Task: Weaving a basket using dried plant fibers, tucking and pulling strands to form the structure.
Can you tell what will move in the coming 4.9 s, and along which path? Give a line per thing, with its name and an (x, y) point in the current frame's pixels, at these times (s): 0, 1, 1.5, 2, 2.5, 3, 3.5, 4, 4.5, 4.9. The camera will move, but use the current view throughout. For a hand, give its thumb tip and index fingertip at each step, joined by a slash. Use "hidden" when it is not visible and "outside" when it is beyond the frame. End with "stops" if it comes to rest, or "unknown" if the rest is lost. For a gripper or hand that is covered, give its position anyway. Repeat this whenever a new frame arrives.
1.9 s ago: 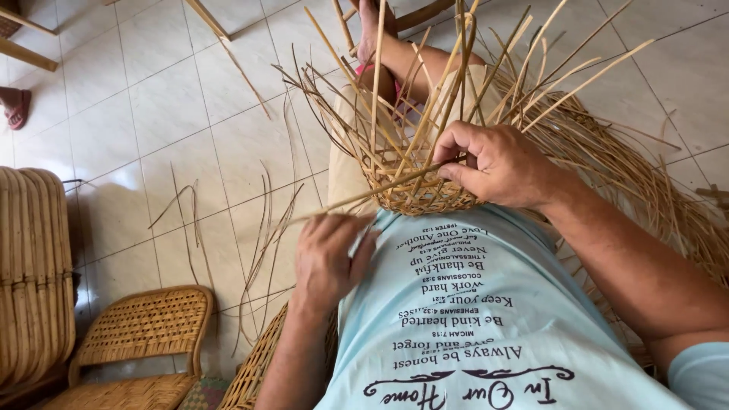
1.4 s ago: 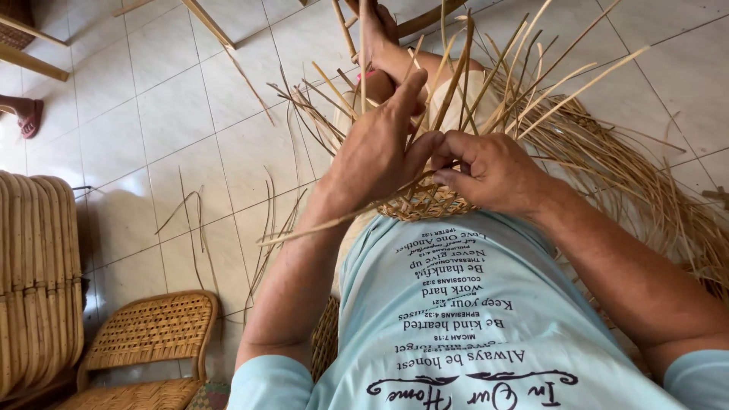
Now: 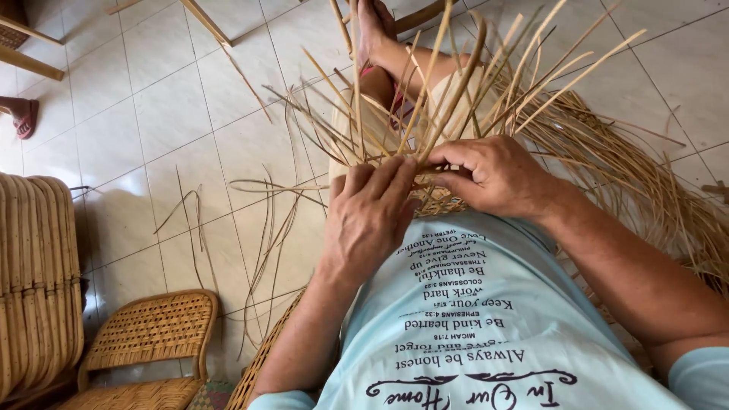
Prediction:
left hand: (415, 195)/(414, 159) (441, 175)/(416, 173) (413, 177)/(415, 167) (411, 183)/(411, 171) (397, 175)/(400, 160) (404, 179)/(407, 169) (405, 183)/(404, 170) (403, 177)/(401, 167) (393, 174)/(395, 173) (392, 176)/(393, 175)
right hand: (433, 180)/(426, 167) (458, 148)/(447, 153) (459, 161)/(444, 151) (456, 161)/(438, 149) (471, 143)/(461, 126) (457, 150)/(443, 155) (461, 151)/(429, 140) (483, 166)/(478, 128) (510, 153)/(491, 129) (524, 112)/(508, 102)

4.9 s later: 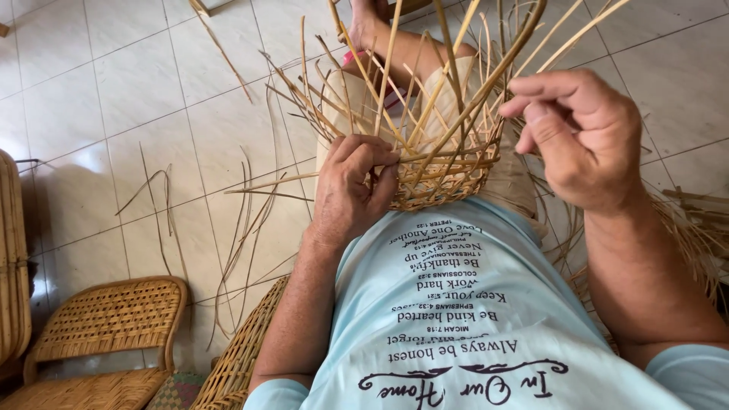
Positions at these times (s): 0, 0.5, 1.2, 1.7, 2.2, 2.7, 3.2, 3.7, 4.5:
partly woven rattan basket: (433, 169) (421, 175) (407, 165) (416, 153) (432, 159) (406, 165) (400, 163) (408, 165) (409, 172)
left hand: (390, 164)/(392, 162) (399, 173)/(404, 169) (413, 256)/(421, 254) (411, 254)/(424, 254) (397, 161)/(403, 157) (399, 166)/(397, 162) (395, 208)/(391, 201) (405, 144)/(406, 133) (429, 121)/(418, 75)
right hand: (532, 103)/(516, 92) (446, 179)/(415, 140) (518, 140)/(498, 140) (502, 144)/(490, 158) (531, 155)/(530, 149) (425, 166)/(417, 151) (423, 149)/(421, 151) (424, 155)/(417, 153) (423, 162)/(422, 156)

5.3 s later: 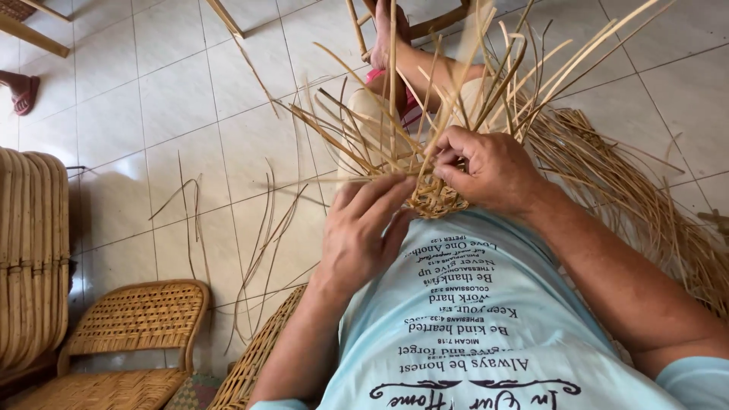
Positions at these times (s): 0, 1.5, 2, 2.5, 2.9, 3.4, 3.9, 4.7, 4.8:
partly woven rattan basket: (424, 180) (449, 177) (446, 177) (449, 179) (445, 179) (433, 182) (438, 175) (420, 187) (418, 186)
left hand: (414, 210)/(417, 179) (413, 181)/(410, 164) (413, 183)/(429, 162) (412, 185)/(436, 167) (414, 187)/(420, 162) (439, 188)/(429, 162) (415, 178)/(411, 154) (394, 185)/(400, 181) (383, 187)/(388, 182)
right hand: (438, 170)/(438, 157) (494, 164)/(488, 141) (469, 169)/(470, 145) (470, 174)/(466, 151) (471, 176)/(466, 152) (441, 194)/(436, 172) (473, 171)/(463, 164) (435, 174)/(432, 166) (435, 172)/(431, 166)

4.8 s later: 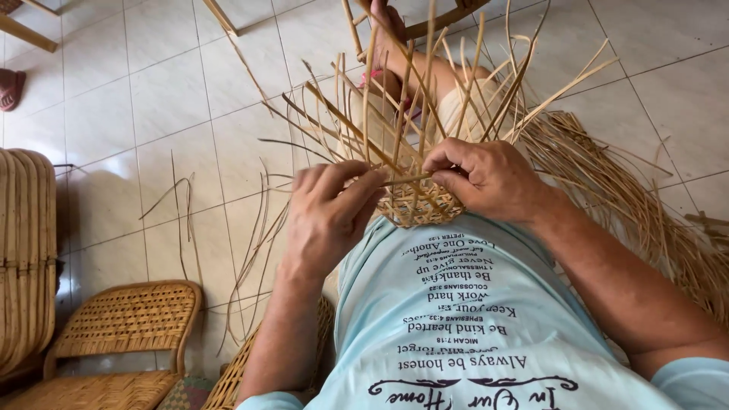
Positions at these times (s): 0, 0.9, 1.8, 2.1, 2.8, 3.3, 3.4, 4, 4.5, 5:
partly woven rattan basket: (416, 188) (425, 194) (417, 196) (427, 198) (415, 197) (410, 198) (411, 195) (435, 188) (424, 187) (424, 189)
left hand: (381, 188)/(386, 183) (407, 202)/(408, 190) (403, 150)/(400, 154) (408, 157)/(402, 150) (372, 274)/(371, 268) (375, 281)/(376, 256) (403, 326)/(417, 246) (401, 154)/(403, 156) (399, 165)/(401, 164) (386, 166)/(400, 166)
right hand: (432, 173)/(429, 168) (433, 179)/(423, 181) (428, 193)/(429, 195) (428, 190)/(425, 190) (427, 196)/(428, 194) (426, 193)/(428, 191) (425, 193)/(427, 187) (437, 164)/(429, 178) (434, 162)/(428, 176) (478, 146)/(451, 137)

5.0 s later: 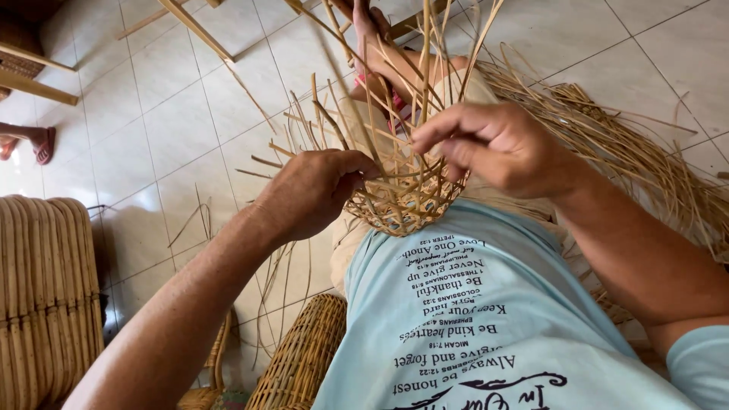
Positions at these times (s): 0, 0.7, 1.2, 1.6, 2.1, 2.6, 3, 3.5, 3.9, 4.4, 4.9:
partly woven rattan basket: (402, 191) (405, 192) (400, 194) (402, 188) (397, 186) (381, 190) (382, 191) (379, 197) (377, 196) (379, 194) (378, 201)
left hand: (362, 175)/(377, 172) (366, 184)/(378, 177) (366, 183)/(381, 176) (361, 169)/(369, 166) (353, 167)/(360, 166) (340, 172)/(355, 167) (333, 128)/(348, 121) (340, 174)/(333, 171) (350, 172)/(355, 167) (359, 168)/(364, 164) (325, 208)/(318, 208)
right hand: (444, 144)/(416, 138) (419, 142)/(399, 138) (415, 187)/(397, 171) (434, 164)/(406, 144) (431, 171)/(404, 157) (399, 177)/(386, 157) (395, 179)/(393, 174) (390, 187)/(389, 186) (388, 182)/(388, 182) (393, 178)/(385, 171) (387, 196)/(379, 192)

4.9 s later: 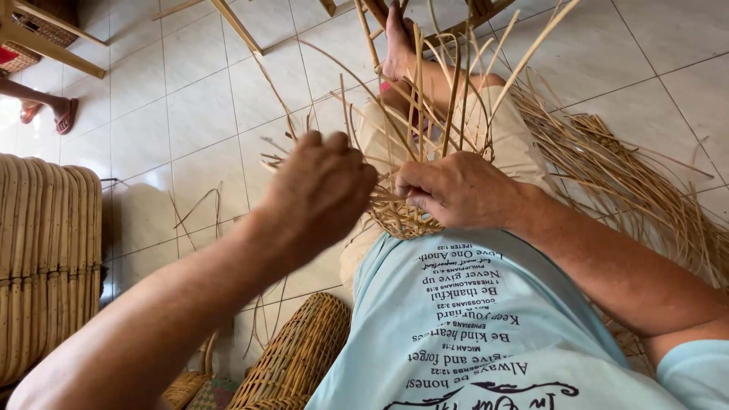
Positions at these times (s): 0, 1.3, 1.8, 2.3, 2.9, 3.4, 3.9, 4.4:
partly woven rattan basket: (401, 199) (462, 185) (459, 189) (454, 189) (451, 198) (442, 197) (447, 194) (453, 196)
left hand: (350, 200)/(342, 199) (438, 175)/(435, 165) (423, 200)/(411, 188) (420, 173)/(439, 161) (459, 129)/(429, 79) (404, 160)/(411, 177) (419, 244)/(427, 207) (441, 189)/(438, 176)
right hand: (410, 196)/(403, 191) (486, 151)/(465, 152) (477, 172)/(473, 173) (468, 171)/(466, 170) (461, 175)/(456, 170) stops

